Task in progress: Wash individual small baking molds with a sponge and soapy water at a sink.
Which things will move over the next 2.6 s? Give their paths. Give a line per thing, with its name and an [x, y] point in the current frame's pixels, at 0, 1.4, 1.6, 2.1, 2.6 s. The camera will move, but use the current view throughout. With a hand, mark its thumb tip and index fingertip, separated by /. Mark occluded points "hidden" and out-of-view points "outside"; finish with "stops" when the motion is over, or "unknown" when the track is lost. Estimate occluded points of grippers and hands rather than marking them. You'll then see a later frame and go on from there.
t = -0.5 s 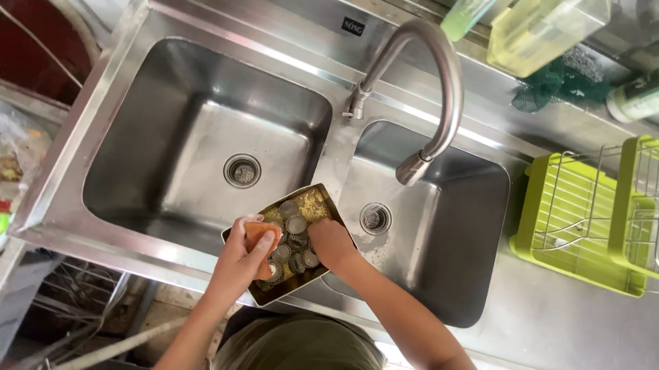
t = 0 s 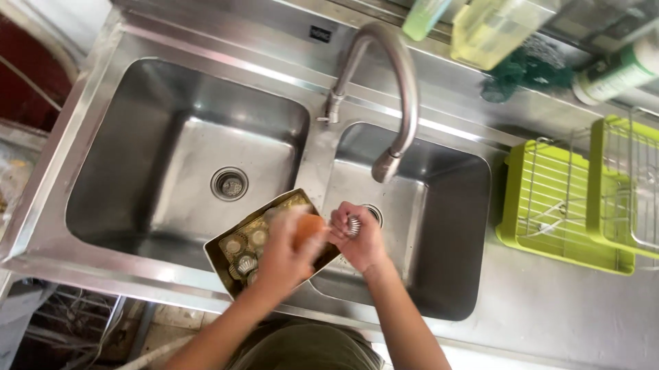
orange sponge: [308, 230] [373, 221] [378, 221] [392, 217] [383, 206]
small fluted metal baking mold: [352, 225] [382, 221] [383, 218] [393, 215] [381, 212]
left hand: [321, 234]/[311, 211] [385, 225]/[382, 219] [382, 225]/[384, 225] [387, 223]/[394, 218] [385, 209]/[387, 208]
right hand: [351, 210]/[342, 218] [395, 209]/[374, 212] [395, 206]/[372, 211] [397, 199]/[384, 208] [392, 192]/[379, 200]

